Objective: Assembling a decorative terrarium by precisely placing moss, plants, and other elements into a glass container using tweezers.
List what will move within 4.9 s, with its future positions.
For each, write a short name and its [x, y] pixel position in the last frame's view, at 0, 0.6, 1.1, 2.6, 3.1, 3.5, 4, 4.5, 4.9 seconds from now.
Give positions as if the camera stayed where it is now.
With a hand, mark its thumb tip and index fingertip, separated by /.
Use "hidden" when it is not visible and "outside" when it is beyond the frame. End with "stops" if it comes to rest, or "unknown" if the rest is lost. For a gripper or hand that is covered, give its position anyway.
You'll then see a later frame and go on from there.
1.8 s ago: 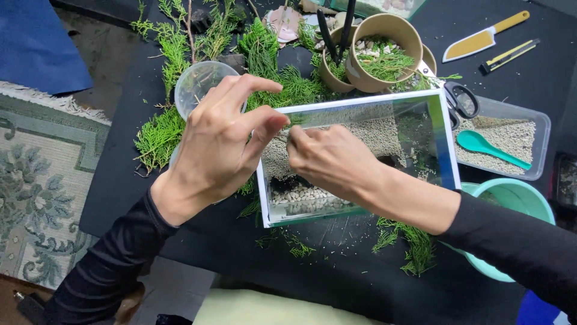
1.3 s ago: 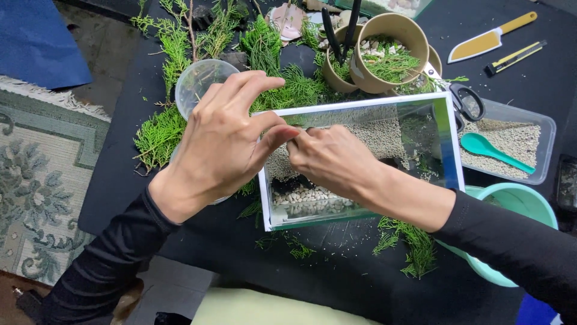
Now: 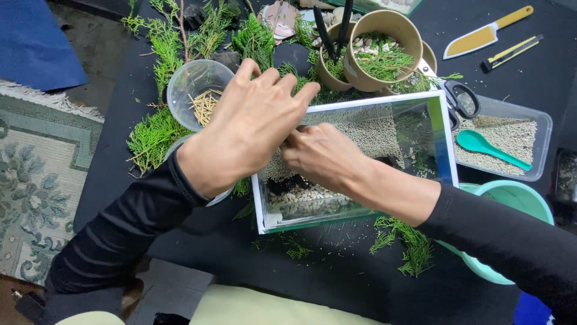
metal curved tweezers: hidden hidden hidden hidden hidden hidden [316, 144] [331, 145] [356, 143]
left hand: [279, 124]/[307, 85] [282, 123]/[302, 83] [283, 125]/[302, 82] [282, 119]/[313, 51] [279, 118]/[306, 55] [280, 123]/[302, 59] [272, 104]/[294, 74] [270, 108]/[317, 57] [300, 108]/[298, 24]
right hand: [290, 154]/[300, 154] [302, 142]/[308, 152] [314, 135]/[308, 147] [315, 134]/[304, 141] [297, 146]/[297, 146] [318, 130]/[304, 140] [325, 137]/[329, 148] [336, 146]/[340, 145] [364, 148]/[353, 139]

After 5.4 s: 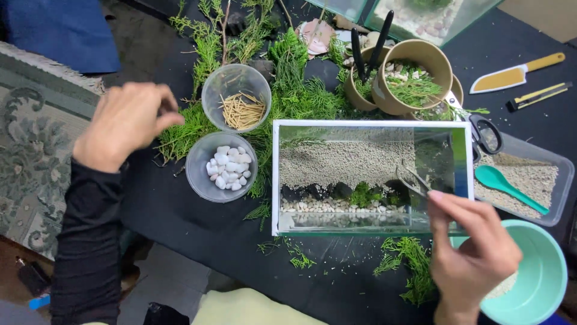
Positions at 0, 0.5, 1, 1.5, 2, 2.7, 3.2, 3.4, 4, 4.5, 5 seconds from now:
metal curved tweezers: [417, 183] [411, 185] [411, 185] [411, 185] [435, 197] [452, 146] [431, 129] [452, 120] [438, 127] [450, 125] [423, 185]
small green conifer sprig: hidden [172, 125] [179, 93] [172, 94] [242, 61] [393, 104] [393, 126] [396, 122] [381, 128] [384, 117] [293, 61]
left hand: [183, 122]/[176, 112] [181, 132]/[176, 124] [170, 100]/[171, 92] [175, 105]/[175, 79] [230, 66]/[240, 36] [380, 103]/[399, 92] [388, 126]/[398, 111] [387, 123]/[390, 91] [356, 128]/[351, 122] [352, 116]/[350, 114] [280, 67]/[281, 62]
right hand: [431, 199]/[435, 194] [426, 202]/[430, 197] [427, 201]/[430, 197] [427, 200]/[430, 197] [456, 207]/[460, 195] [439, 172]/[442, 133] [394, 135]/[396, 126] [407, 131]/[412, 121] [397, 138]/[402, 128] [432, 140]/[424, 114] [406, 201]/[406, 161]

